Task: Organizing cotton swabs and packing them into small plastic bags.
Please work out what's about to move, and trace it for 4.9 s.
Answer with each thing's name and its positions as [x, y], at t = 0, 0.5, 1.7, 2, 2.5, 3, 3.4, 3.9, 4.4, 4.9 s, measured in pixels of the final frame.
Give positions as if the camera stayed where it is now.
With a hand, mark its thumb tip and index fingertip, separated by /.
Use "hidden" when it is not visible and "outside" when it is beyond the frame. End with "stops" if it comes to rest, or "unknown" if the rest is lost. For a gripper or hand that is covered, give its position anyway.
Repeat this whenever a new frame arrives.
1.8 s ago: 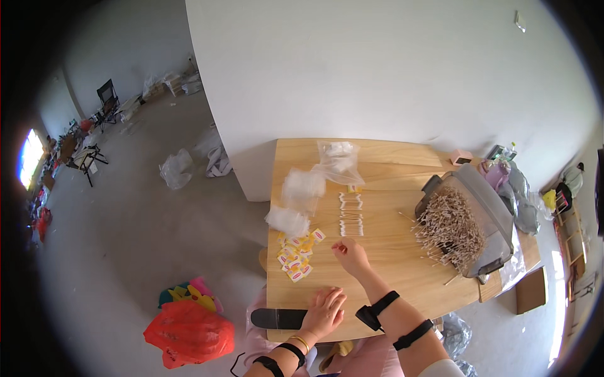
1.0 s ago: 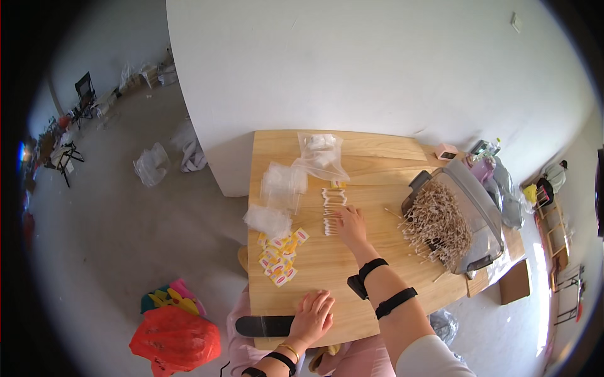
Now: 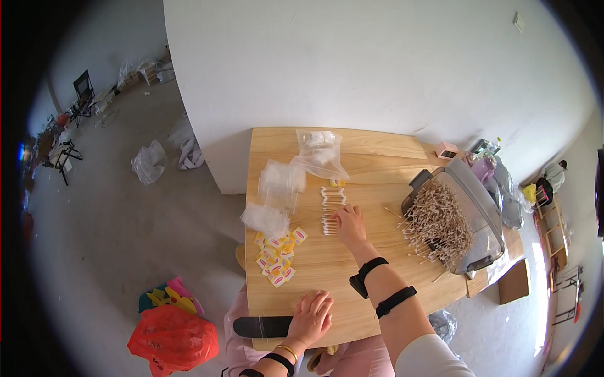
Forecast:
first bunch of cotton swabs: [332, 226] [332, 228] [333, 296] [334, 293] [324, 294] [324, 292] [325, 294] stops
yellow and white label card: hidden hidden hidden hidden hidden hidden hidden [268, 268] [297, 281] [313, 291]
right hand: [338, 219]/[334, 217] [340, 220]/[334, 217] [340, 290]/[333, 281] [349, 301]/[350, 285] [323, 307]/[336, 280] stops

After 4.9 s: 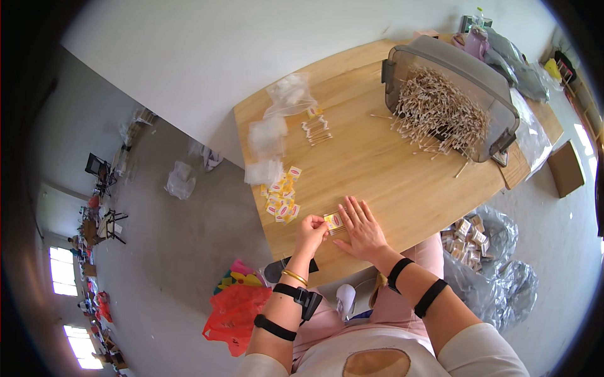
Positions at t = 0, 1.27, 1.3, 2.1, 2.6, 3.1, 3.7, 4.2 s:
first bunch of cotton swabs: [337, 224] [334, 223] [335, 223] [340, 222] [320, 241] [301, 259] [295, 262] [295, 264]
yellow and white label card: [333, 221] [335, 222] [336, 222] [340, 221] [320, 241] [301, 259] [296, 261] [295, 263]
left hand: [328, 222]/[325, 220] [340, 232]/[318, 212] [339, 232]/[317, 212] [348, 234]/[329, 211] [291, 255]/[283, 251] [296, 261]/[290, 263] [295, 262]/[289, 265] [282, 264]/[270, 262]

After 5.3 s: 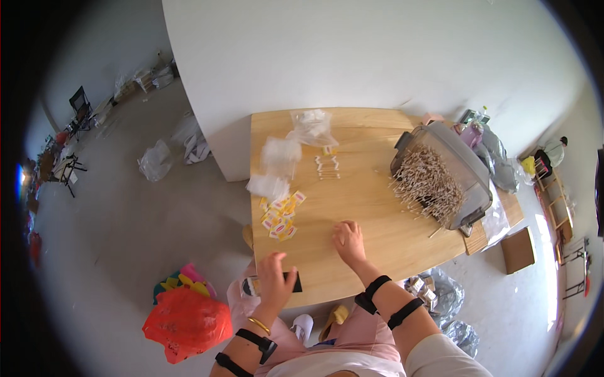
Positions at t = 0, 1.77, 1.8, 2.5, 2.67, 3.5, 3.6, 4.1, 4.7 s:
second bunch of cotton swabs: [328, 171] [329, 198] [329, 200] [338, 242] [338, 242] [333, 248] [331, 248] [336, 252] [309, 268]
left hand: [293, 270]/[282, 255] [322, 267]/[317, 251] [322, 267]/[317, 251] [340, 267]/[329, 241] [346, 263]/[330, 236] [333, 260]/[311, 237] unknown
right hand: [335, 238]/[336, 226] [337, 198]/[332, 194] [338, 201]/[332, 197] [345, 244]/[340, 234] [359, 243]/[358, 231] [332, 264]/[341, 236] [328, 265]/[336, 237] [327, 266]/[336, 236] [302, 288]/[310, 256]

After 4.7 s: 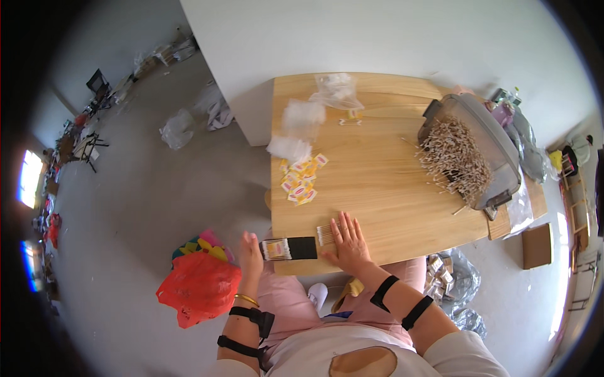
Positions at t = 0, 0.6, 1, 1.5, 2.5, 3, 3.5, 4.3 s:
second bunch of cotton swabs: [327, 235] [297, 246] [292, 247] [283, 249] hidden hidden hidden hidden
small bunch of a few cotton swabs: [350, 123] [350, 123] [350, 123] [350, 123] [350, 126] [349, 139] [357, 194] hidden
left hand: [255, 233]/[248, 228] [266, 231]/[274, 243] [260, 232]/[265, 245] [259, 236]/[262, 245] [341, 125]/[337, 121] [342, 137]/[338, 137] [351, 193]/[346, 192] [418, 169]/[414, 148]
right hand: [319, 255]/[330, 222] [291, 262]/[304, 230] [296, 263]/[310, 231] [289, 262]/[300, 231] [413, 206]/[423, 196] [410, 206]/[421, 196] [408, 202]/[419, 193] [407, 202]/[418, 193]

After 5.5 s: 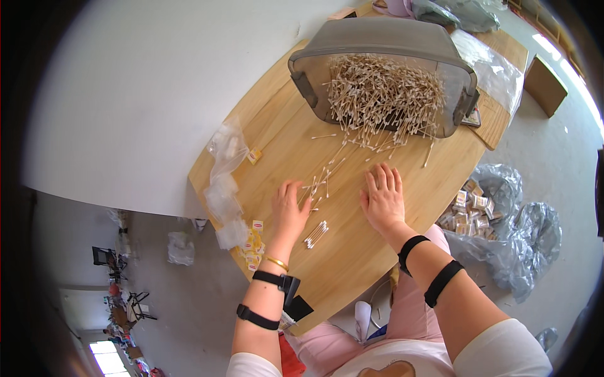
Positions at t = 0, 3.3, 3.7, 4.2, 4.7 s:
loose handful of cotton swabs: [316, 186] [306, 198] [312, 199] [318, 208] [315, 210]
left hand: [309, 200]/[301, 188] [292, 200]/[287, 193] [328, 214]/[308, 191] [330, 228]/[304, 205] [320, 224]/[302, 199]

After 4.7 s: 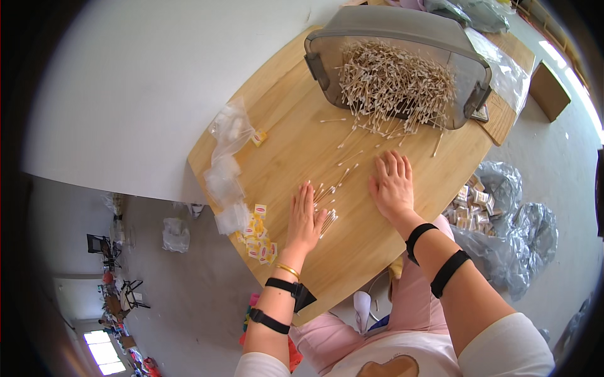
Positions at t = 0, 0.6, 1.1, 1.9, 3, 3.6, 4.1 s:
loose handful of cotton swabs: [321, 195] [320, 202] [326, 199] [323, 198] [327, 206] [321, 217] [322, 214]
left hand: [326, 210]/[308, 184] [340, 227]/[303, 207] [341, 219]/[311, 198] [343, 219]/[313, 198] [341, 221]/[318, 202] [341, 237]/[303, 222] [341, 236]/[304, 222]
right hand: [374, 177]/[379, 157] [376, 177]/[381, 156] [378, 175]/[381, 155] [371, 159]/[366, 154] [339, 191]/[327, 186] [335, 213]/[332, 210] [324, 201]/[322, 198]

